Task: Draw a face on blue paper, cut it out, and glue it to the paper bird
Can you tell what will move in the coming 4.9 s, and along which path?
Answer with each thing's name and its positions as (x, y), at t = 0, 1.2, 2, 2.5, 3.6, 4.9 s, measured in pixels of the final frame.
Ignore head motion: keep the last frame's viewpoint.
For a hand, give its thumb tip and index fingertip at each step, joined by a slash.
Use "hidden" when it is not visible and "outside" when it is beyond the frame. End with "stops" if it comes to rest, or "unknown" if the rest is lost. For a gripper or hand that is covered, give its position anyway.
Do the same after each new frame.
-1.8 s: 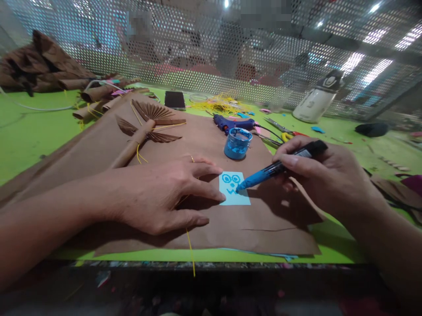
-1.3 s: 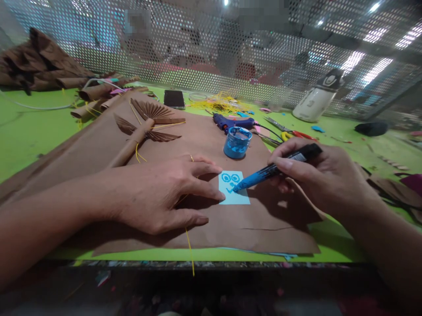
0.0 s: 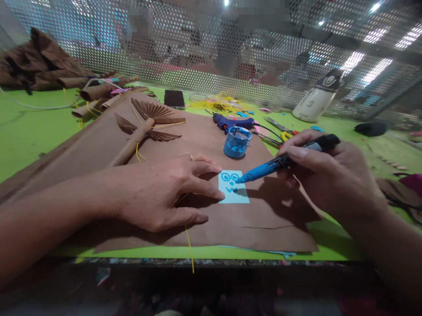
blue and black marker pen: (287, 160) (270, 168) (272, 169) (272, 169) (298, 148) (310, 143)
right hand: (281, 150)/(284, 155) (264, 161)/(268, 167) (265, 162)/(270, 167) (266, 162)/(271, 168) (298, 136)/(303, 142) (314, 126)/(316, 133)

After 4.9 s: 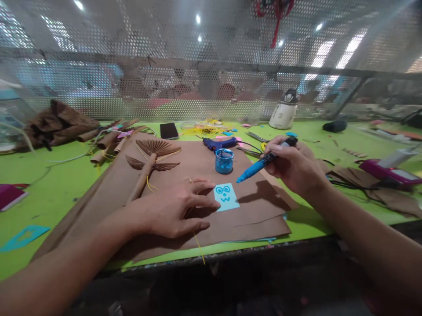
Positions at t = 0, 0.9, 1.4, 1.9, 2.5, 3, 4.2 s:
blue and black marker pen: (267, 159) (237, 148) stops
blue paper with drawn face: (226, 197) (226, 197) (224, 198) (223, 198) (222, 198) (219, 174) (220, 188)
left hand: (206, 225)/(219, 211) (208, 227)/(219, 212) (209, 207)/(214, 206) (215, 195)/(222, 183) (218, 185)/(215, 191) (213, 164)/(210, 167) (225, 179)/(221, 180)
right hand: (267, 148)/(270, 152) (243, 135)/(248, 142) (232, 207)/(222, 187) (229, 211)/(215, 180) (231, 211)/(217, 178) (230, 187)/(233, 188) (230, 184)/(239, 191)

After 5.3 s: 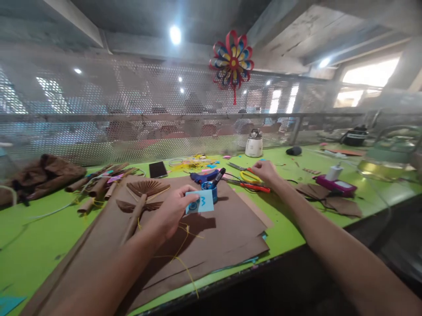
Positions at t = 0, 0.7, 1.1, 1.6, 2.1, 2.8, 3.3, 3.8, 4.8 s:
blue paper with drawn face: (200, 202) (200, 204) (200, 203) (200, 206) (202, 206) (207, 196) (209, 201) (205, 198) (182, 186)
scissors with yellow and red handles: (245, 171) (244, 173) (253, 159) (242, 180) (224, 190) (232, 190) (233, 189) (228, 197) hidden
left hand: (204, 196)/(198, 198) (202, 198)/(200, 197) (202, 198)/(200, 198) (204, 199)/(200, 198) (200, 197)/(201, 200) (207, 199)/(206, 198) (210, 207)/(211, 203) (207, 198)/(207, 195) (181, 184)/(178, 185)
right hand: (248, 172)/(251, 169) (246, 178)/(248, 176) (248, 159)/(248, 157) (230, 188)/(230, 176) (213, 201)/(210, 189) (216, 197)/(220, 184) (219, 197)/(220, 185) (213, 203)/(214, 190) unknown

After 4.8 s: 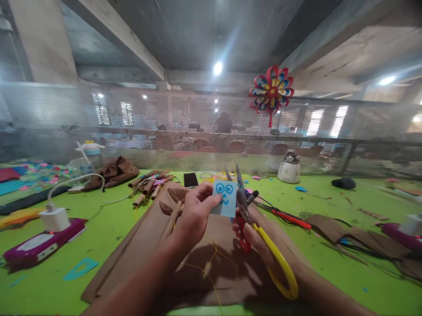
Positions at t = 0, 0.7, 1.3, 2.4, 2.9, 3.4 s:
blue paper with drawn face: (224, 198) (224, 201) (224, 201) (224, 202) (225, 210) (236, 245)
scissors with yellow and red handles: hidden (251, 224) (252, 224) (252, 224) (262, 218) (265, 217)
left hand: (224, 196)/(220, 197) (223, 199)/(218, 200) (224, 199)/(220, 202) (223, 199)/(219, 201) (226, 206)/(221, 204) (237, 242)/(234, 238)

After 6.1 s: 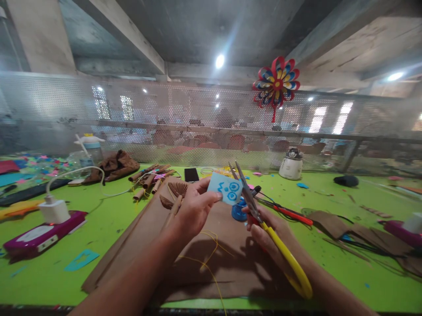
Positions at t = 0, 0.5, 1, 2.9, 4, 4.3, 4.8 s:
right hand: (248, 227)/(242, 220) (249, 226)/(243, 219) (254, 216)/(250, 217) (249, 229)/(241, 218) stops

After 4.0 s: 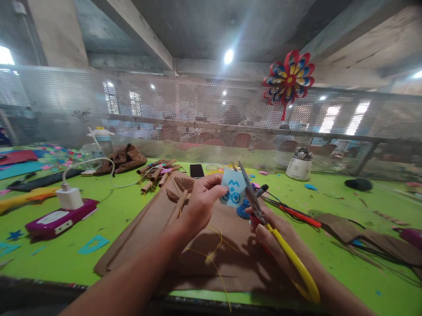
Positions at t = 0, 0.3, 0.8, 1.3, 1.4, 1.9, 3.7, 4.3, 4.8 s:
blue paper with drawn face: (233, 188) (233, 188) (233, 188) (233, 190) (233, 190) (248, 235) (225, 178) stops
scissors with yellow and red handles: (262, 219) (262, 220) (262, 219) (266, 218) (268, 216) (284, 212) hidden (253, 220) hidden
right hand: (255, 227)/(245, 217) (255, 226)/(246, 218) (256, 227)/(247, 218) (257, 221)/(251, 219) (260, 219)/(253, 216) (263, 222)/(259, 203) unknown

